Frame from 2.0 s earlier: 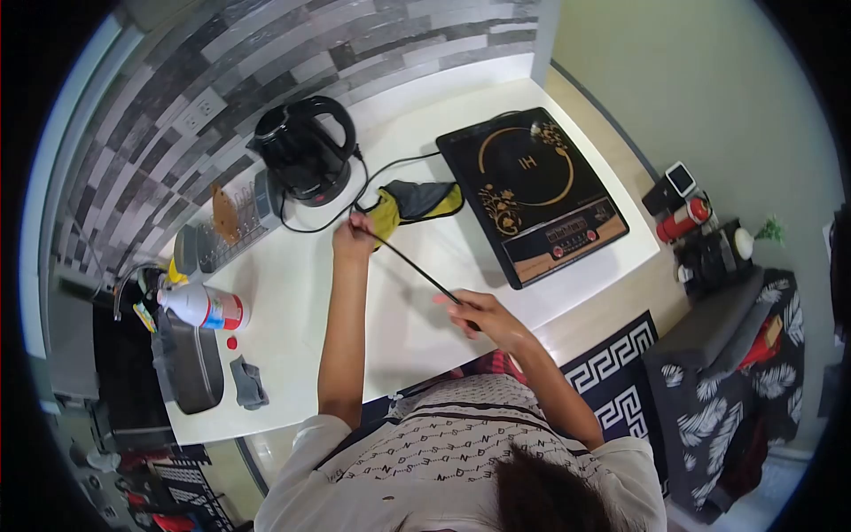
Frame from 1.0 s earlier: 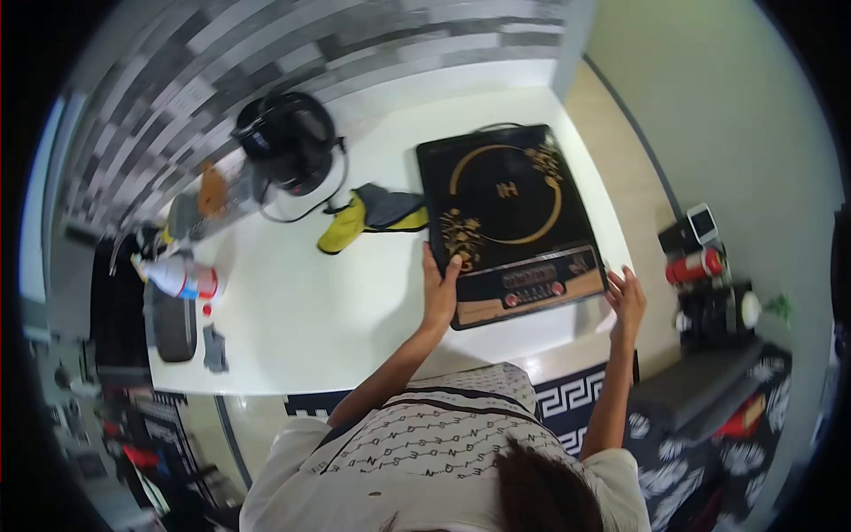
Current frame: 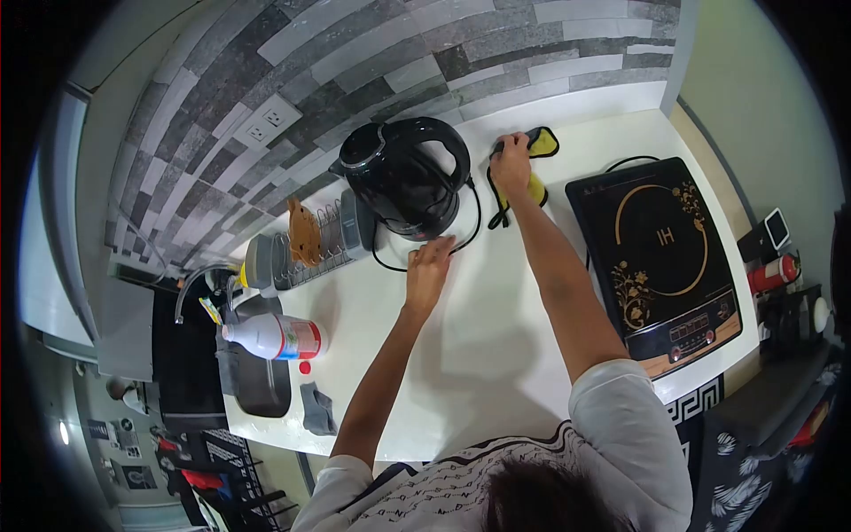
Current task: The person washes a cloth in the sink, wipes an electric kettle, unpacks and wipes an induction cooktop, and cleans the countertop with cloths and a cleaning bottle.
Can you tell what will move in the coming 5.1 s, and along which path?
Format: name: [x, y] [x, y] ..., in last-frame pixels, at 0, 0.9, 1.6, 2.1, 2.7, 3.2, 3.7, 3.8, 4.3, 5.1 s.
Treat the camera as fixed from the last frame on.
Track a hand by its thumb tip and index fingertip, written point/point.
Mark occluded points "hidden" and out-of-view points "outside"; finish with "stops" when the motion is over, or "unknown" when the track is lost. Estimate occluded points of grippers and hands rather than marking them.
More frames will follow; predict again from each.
black induction cooktop: [656, 262] [656, 262] [656, 262] [656, 262] [656, 262] [656, 262] [656, 262] [656, 262] [655, 266] [638, 206]
yellow and gray cloth: [521, 170] [534, 348] [535, 397] [528, 362] [386, 288] [467, 386] [479, 400] stops
black electric kettle: [404, 177] [404, 177] [404, 177] [404, 177] [404, 175] [403, 184] [426, 204] [426, 219] [422, 237] [436, 194]
left hand: [449, 258]/[453, 237] [561, 247]/[540, 230] [587, 237]/[578, 236] [421, 267]/[419, 255] [407, 256]/[409, 251] [394, 154]/[370, 107] [438, 171]/[431, 130] [441, 189]/[434, 144] [443, 206]/[436, 165] [457, 150]/[447, 113]
right hand: [500, 152]/[504, 136] [504, 341]/[499, 321] [505, 406]/[506, 391] [507, 396]/[532, 366] [367, 294]/[373, 270] [457, 414]/[452, 396] [464, 301]/[462, 284] [478, 272]/[477, 249] [689, 361]/[719, 384] [656, 268]/[692, 285]

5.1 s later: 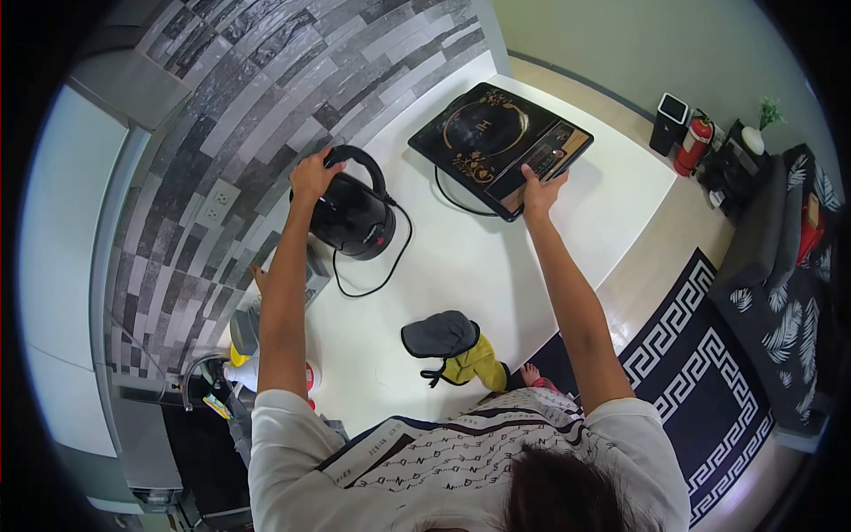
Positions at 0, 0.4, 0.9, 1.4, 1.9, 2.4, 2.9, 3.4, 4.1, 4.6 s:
yellow and gray cloth: [453, 348] [453, 348] [453, 348] [479, 268] [517, 297] [637, 168] [455, 356] [508, 321] [387, 370] [315, 456]
small gray cloth: [334, 430] [334, 430] [334, 430] [334, 430] [334, 430] [334, 430] [329, 435] [323, 443] [253, 491] [236, 480]
left hand: [344, 165]/[330, 147] [344, 163]/[330, 146] [371, 292]/[363, 278] [359, 266]/[360, 261] [380, 297]/[374, 282] [345, 414]/[335, 403] [339, 440]/[315, 430] [335, 451]/[314, 440] [250, 490]/[247, 488] [235, 483]/[230, 479]
right hand: [524, 167]/[566, 163] [430, 236]/[426, 214] [412, 248]/[393, 230] [445, 265]/[446, 241] [489, 297]/[480, 277] [611, 174]/[623, 153] [451, 382]/[430, 363] [495, 320]/[511, 296] [376, 384]/[366, 368] [308, 467]/[295, 458]

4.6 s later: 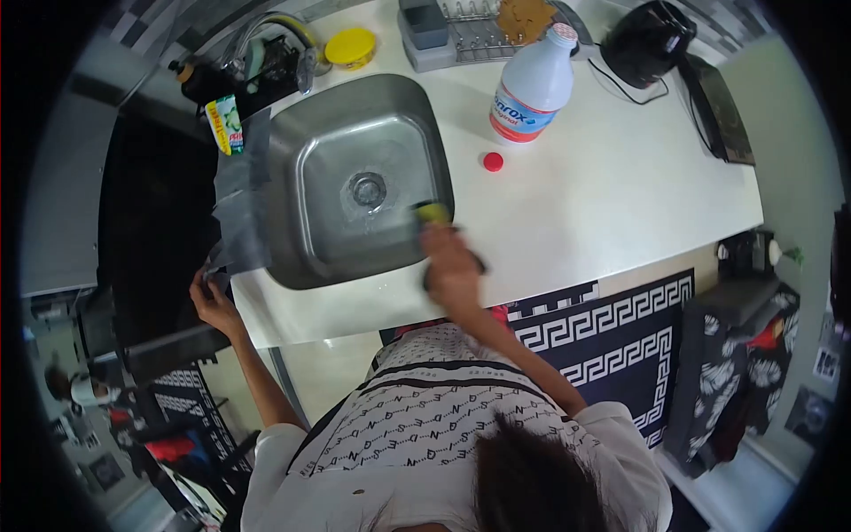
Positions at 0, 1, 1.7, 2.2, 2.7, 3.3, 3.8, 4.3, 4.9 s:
yellow and gray cloth: [445, 246] [586, 89] [582, 84] [527, 91] [563, 123] [427, 206] [391, 247] [499, 244] [301, 262]
small gray cloth: [217, 270] [234, 264] stops
white bleach bottle: [533, 88] [533, 88] [533, 88] [427, 91] [198, 296] [207, 328] [204, 324] stops
red bottle cap: [493, 161] [493, 161] [506, 35] [360, 85] hidden hidden [172, 347] [166, 352] [209, 403]
left hand: [211, 276]/[203, 268] [489, 172]/[493, 146] [543, 39]/[526, 19] [408, 39]/[393, 37] [148, 295]/[150, 298] [170, 326]/[172, 331] [168, 319]/[172, 321] [161, 338]/[144, 329] [203, 395]/[184, 393]
right hand: [441, 262]/[430, 237] [572, 81]/[584, 68] [565, 77]/[578, 64] [507, 88]/[514, 70] [601, 122]/[582, 107] [449, 184]/[436, 167] [398, 250]/[392, 230] [471, 277]/[488, 236] [299, 274]/[284, 266]

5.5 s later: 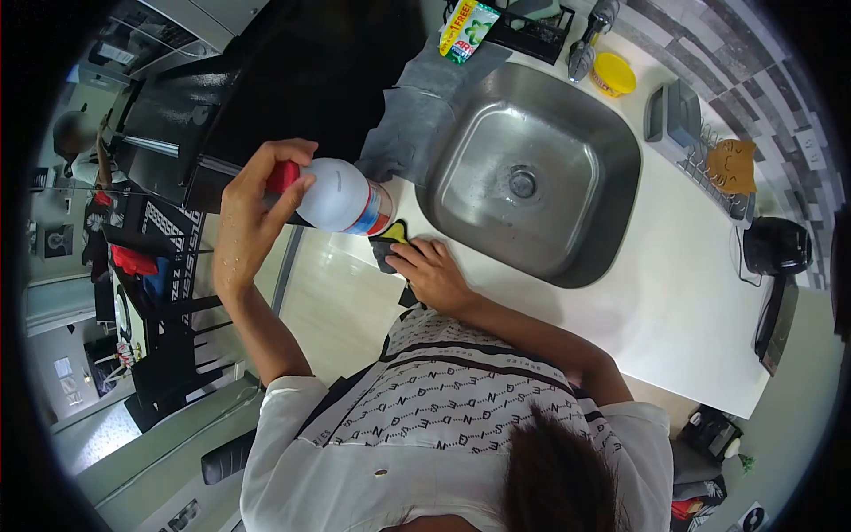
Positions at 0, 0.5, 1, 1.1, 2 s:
yellow and gray cloth: [394, 247] [358, 232] [428, 200] [416, 214] hidden
white bleach bottle: [338, 197] [318, 181] [244, 235] [247, 239] [636, 429]
red bottle cap: [282, 176] [247, 180] [149, 262] [148, 276] [663, 483]
green and yellow detergent sachet: [467, 29] [467, 29] [467, 29] [467, 29] [674, 439]
left hand: [306, 172]/[305, 147] [265, 137]/[272, 164] [154, 249]/[170, 252] [152, 265]/[169, 267] [670, 483]/[657, 468]
right hand: [406, 275]/[391, 260] [358, 254]/[349, 232] [428, 183]/[431, 165] [399, 162]/[415, 141] [674, 448]/[675, 444]

